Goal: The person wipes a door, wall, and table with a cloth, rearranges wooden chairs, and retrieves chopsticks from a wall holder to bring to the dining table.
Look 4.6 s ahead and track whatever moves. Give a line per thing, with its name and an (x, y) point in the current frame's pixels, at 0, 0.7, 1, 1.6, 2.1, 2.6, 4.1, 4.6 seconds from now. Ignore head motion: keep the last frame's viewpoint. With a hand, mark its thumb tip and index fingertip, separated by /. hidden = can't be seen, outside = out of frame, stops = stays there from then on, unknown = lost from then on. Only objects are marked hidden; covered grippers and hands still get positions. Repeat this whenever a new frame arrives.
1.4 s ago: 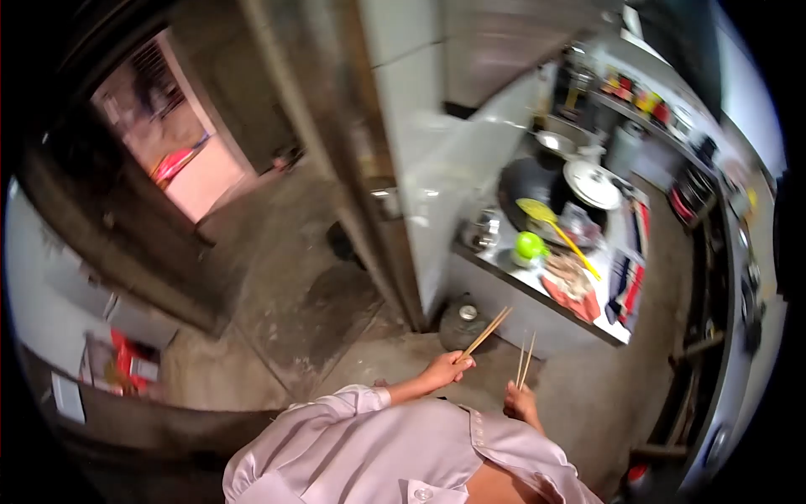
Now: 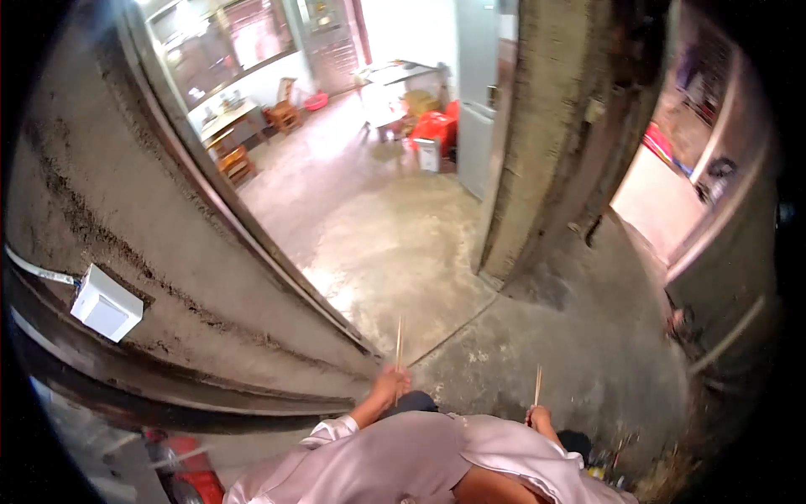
pair of wooden chopsticks: (399, 346) (344, 231) (331, 200) (287, 164) (269, 123) (256, 122) (231, 114) (229, 116)
pair of wooden chopsticks: (538, 388) (464, 235) (463, 223) (361, 147) (358, 125) (308, 107) (255, 98) (247, 98)
left hand: (402, 370)/(405, 370) (351, 246)/(356, 248) (341, 209)/(344, 210) (297, 167)/(296, 168) (273, 127)/(275, 128) (260, 122)/(262, 123) (234, 114)/(234, 115) (231, 116)/(230, 117)
right hand: (531, 404)/(529, 408) (467, 248)/(469, 253) (469, 233)/(471, 234) (371, 152)/(373, 154) (359, 129)/(361, 131) (313, 108)/(314, 109) (259, 97)/(260, 97) (252, 96)/(253, 96)

